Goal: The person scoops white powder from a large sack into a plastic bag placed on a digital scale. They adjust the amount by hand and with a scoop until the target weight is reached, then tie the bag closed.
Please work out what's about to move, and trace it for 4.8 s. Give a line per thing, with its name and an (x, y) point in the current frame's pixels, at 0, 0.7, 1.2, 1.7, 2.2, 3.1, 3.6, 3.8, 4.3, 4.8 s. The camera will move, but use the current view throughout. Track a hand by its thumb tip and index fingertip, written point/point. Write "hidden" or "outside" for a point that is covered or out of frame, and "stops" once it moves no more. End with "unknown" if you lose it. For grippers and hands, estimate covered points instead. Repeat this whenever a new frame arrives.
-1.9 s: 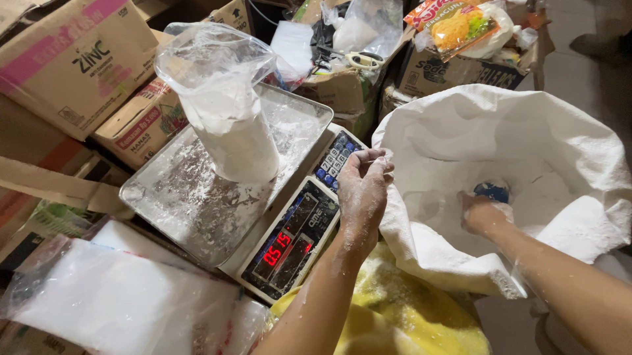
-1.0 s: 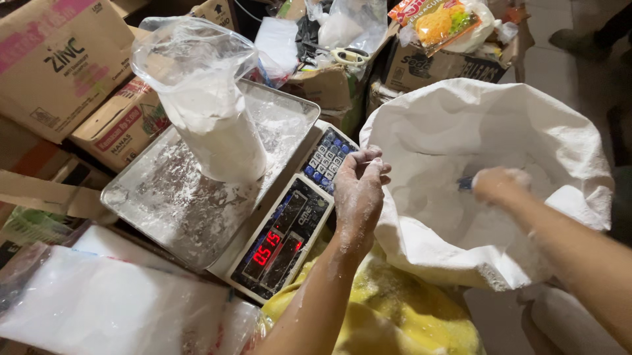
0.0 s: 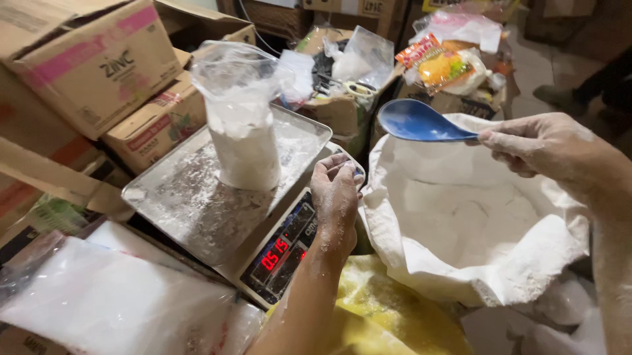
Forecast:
blue plastic scoop: (427, 124) (187, 66) (194, 76) (217, 71) (276, 74) (471, 207) (452, 229) (453, 252) (456, 263) hidden
left hand: (351, 163)/(344, 157) (275, 151)/(229, 158) (272, 149)/(223, 157) (322, 166)/(294, 164) (331, 171)/(306, 165) (402, 196)/(383, 183) (422, 213)/(406, 196) (421, 211)/(408, 197) (308, 147)/(285, 133) (206, 69)/(165, 62)
right hand: (486, 139)/(479, 151) (281, 65)/(280, 55) (275, 72)/(284, 65) (307, 61)/(315, 66) (364, 74)/(365, 90) (513, 217)/(520, 219) (490, 245)/(483, 238) (484, 256)/(478, 258) (409, 160)/(408, 154) (242, 61)/(251, 54)

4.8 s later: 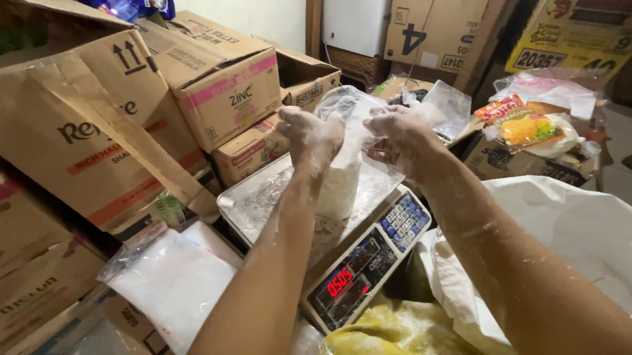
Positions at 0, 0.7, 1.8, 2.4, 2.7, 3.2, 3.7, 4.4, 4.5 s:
clear plastic bag of white powder: (342, 163) (337, 156) (334, 169) (338, 174) (339, 177) (336, 174) (335, 177) (335, 182) (335, 182)
left hand: (330, 121)/(299, 112) (303, 77)/(292, 70) (348, 107)/(354, 104) (342, 139)/(326, 99) (348, 126)/(356, 143) (343, 117)/(347, 138) (342, 117)/(348, 129) (339, 139)/(343, 147) (339, 139)/(344, 150)
right hand: (363, 119)/(367, 114) (374, 103)/(405, 76) (346, 142)/(348, 103) (346, 118)/(346, 144) (335, 111)/(333, 119) (367, 131)/(370, 99) (351, 132)/(348, 119) (353, 107)/(337, 120) (347, 92)/(335, 112)

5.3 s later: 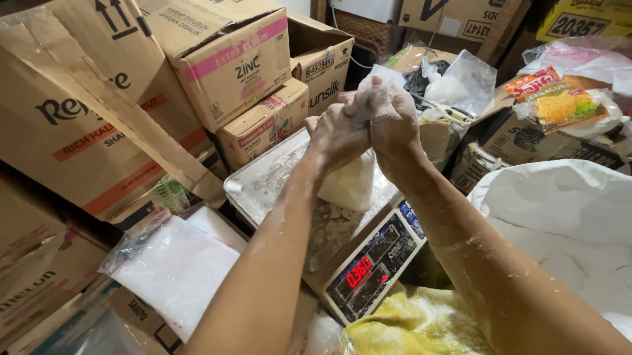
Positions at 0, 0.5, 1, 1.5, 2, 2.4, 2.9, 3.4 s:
clear plastic bag of white powder: (353, 173) (333, 144) (350, 161) (345, 175) (339, 183) (343, 188) (483, 169) (335, 175)
left hand: (380, 116)/(370, 118) (350, 122)/(338, 147) (367, 142)/(354, 153) (352, 109)/(361, 130) (351, 138)/(351, 158) (367, 155)/(370, 157) (402, 100)/(405, 99) (342, 115)/(344, 113)
right hand: (381, 84)/(364, 101) (351, 119)/(339, 135) (366, 132)/(352, 161) (402, 39)/(388, 44) (373, 143)/(378, 144) (400, 155)/(385, 153) (378, 138)/(365, 140) (351, 127)/(341, 134)

